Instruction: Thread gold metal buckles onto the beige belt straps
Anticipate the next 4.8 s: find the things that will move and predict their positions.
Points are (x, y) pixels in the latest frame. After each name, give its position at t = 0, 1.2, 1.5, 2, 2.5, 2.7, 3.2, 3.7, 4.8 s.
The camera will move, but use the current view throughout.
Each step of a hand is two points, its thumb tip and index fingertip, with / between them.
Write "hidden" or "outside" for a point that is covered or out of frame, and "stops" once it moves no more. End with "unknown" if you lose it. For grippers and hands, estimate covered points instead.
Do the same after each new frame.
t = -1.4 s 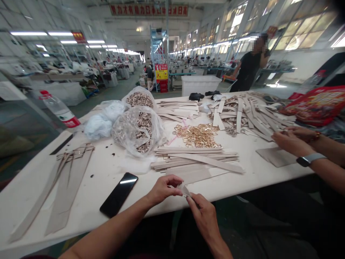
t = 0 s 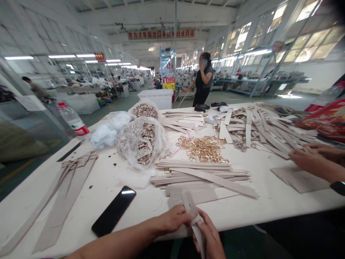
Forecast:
beige belt strap: (195, 225) (205, 220) (202, 222) (212, 241) (214, 231) (220, 239) (211, 242) (214, 247) outside
gold metal buckle: hidden (177, 181) (188, 183) (199, 207) (197, 225) (195, 206) (191, 208) (194, 211) (201, 230)
left hand: (197, 217)/(204, 220) (179, 176)/(176, 177) (186, 179)/(185, 178) (196, 205)/(195, 207) (198, 218)/(198, 209) (195, 205)/(194, 197) (193, 201)/(189, 198) (192, 212)/(195, 214) (199, 229)/(201, 229)
right hand: (198, 217)/(194, 208) (206, 201)/(202, 212) (204, 215)/(200, 223) (212, 205)/(204, 208) (203, 211)/(201, 216) (212, 214)/(206, 214) (208, 220)/(200, 220) (210, 223)/(201, 225) (205, 240)/(201, 235)

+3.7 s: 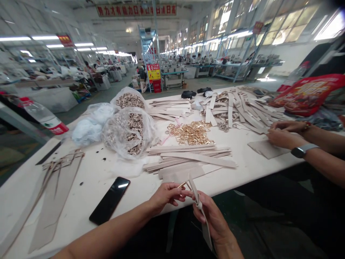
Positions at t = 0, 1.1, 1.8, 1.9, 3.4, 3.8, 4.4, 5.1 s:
beige belt strap: (201, 211) (203, 226) (199, 226) (198, 226) hidden hidden (178, 196) (173, 187)
gold metal buckle: (185, 188) (191, 201) (188, 208) (187, 208) hidden (164, 215) (165, 188) (158, 179)
left hand: (183, 189)/(186, 191) (189, 201)/(191, 201) (186, 200)/(187, 201) (187, 201)/(186, 202) unknown
right hand: (197, 194)/(191, 197) (194, 208)/(192, 206) (191, 202)/(187, 207) (190, 203)/(187, 209) (249, 144)/(241, 152) (203, 203)/(201, 203) unknown

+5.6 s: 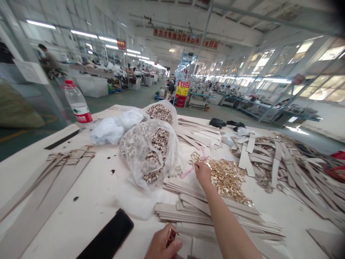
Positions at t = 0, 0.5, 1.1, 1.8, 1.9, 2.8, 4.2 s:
beige belt strap: (202, 249) (210, 252) (230, 253) outside outside outside outside
gold metal buckle: (171, 236) (172, 237) (172, 233) (176, 247) (176, 250) outside hidden
left hand: (181, 242)/(177, 241) (179, 241)/(177, 239) (180, 231)/(178, 220) (183, 242)/(182, 233) (183, 244)/(183, 236) outside/(191, 254) outside
right hand: (197, 166)/(195, 167) (195, 167)/(194, 169) (181, 250)/(182, 247) (191, 245)/(189, 245) (190, 245)/(188, 245) outside/(200, 250) outside

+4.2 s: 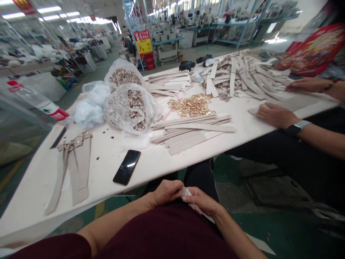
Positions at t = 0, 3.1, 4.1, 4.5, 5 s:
beige belt strap: (213, 220) (82, 164) stops
beige belt strap: hidden hidden (190, 146) (197, 180) (179, 175)
left hand: (182, 191)/(183, 191) (112, 131)/(111, 131) (151, 142)/(157, 140) (173, 167)/(182, 166) (180, 178)/(182, 171)
right hand: (182, 199)/(182, 199) (176, 181)/(176, 183) (211, 160)/(208, 156) (181, 169)/(182, 173) unknown

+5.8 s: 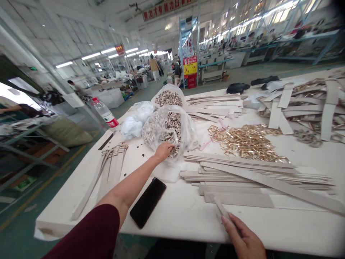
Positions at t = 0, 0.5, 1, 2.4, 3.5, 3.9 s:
beige belt strap: (226, 217) (225, 215) (231, 218) (240, 236) (244, 246) (240, 238)
small beige belt loop: hidden (176, 146) (182, 154) (221, 206) (223, 226) (230, 220)
left hand: (173, 148)/(175, 148) (176, 146)/(176, 145) (184, 150)/(185, 151) (227, 220)/(226, 201) (226, 224)/(222, 217) (231, 229)/(232, 208)
right hand: (224, 220)/(224, 214) (223, 217)/(219, 210) (226, 214)/(222, 208) (239, 238)/(228, 232) (235, 242)/(225, 223) (236, 234)/(228, 217)

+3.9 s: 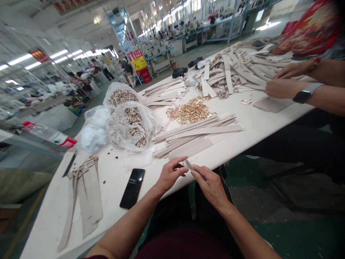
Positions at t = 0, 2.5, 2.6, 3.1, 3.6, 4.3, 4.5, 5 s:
beige belt strap: (196, 173) (193, 154) (192, 153) (208, 147) (206, 153) (224, 165) (224, 168) (223, 174)
small beige belt loop: (189, 166) (197, 158) (196, 159) hidden hidden (229, 172) (229, 174) hidden
gold metal buckle: hidden (177, 121) (173, 119) (182, 133) (197, 154) (201, 147) (203, 148) (214, 160)
left hand: (189, 170)/(189, 159) (177, 123)/(178, 122) (176, 122)/(176, 120) (195, 135)/(195, 134) (198, 147)/(199, 147) (196, 149)/(198, 145) (198, 150)/(200, 146) (209, 157)/(209, 156)
right hand: (193, 172)/(189, 166) (197, 151)/(194, 161) (196, 151)/(194, 160) (208, 141)/(203, 148) (213, 148)/(209, 155) (224, 163)/(221, 165) (225, 165)/(221, 168) (213, 164)/(211, 163)

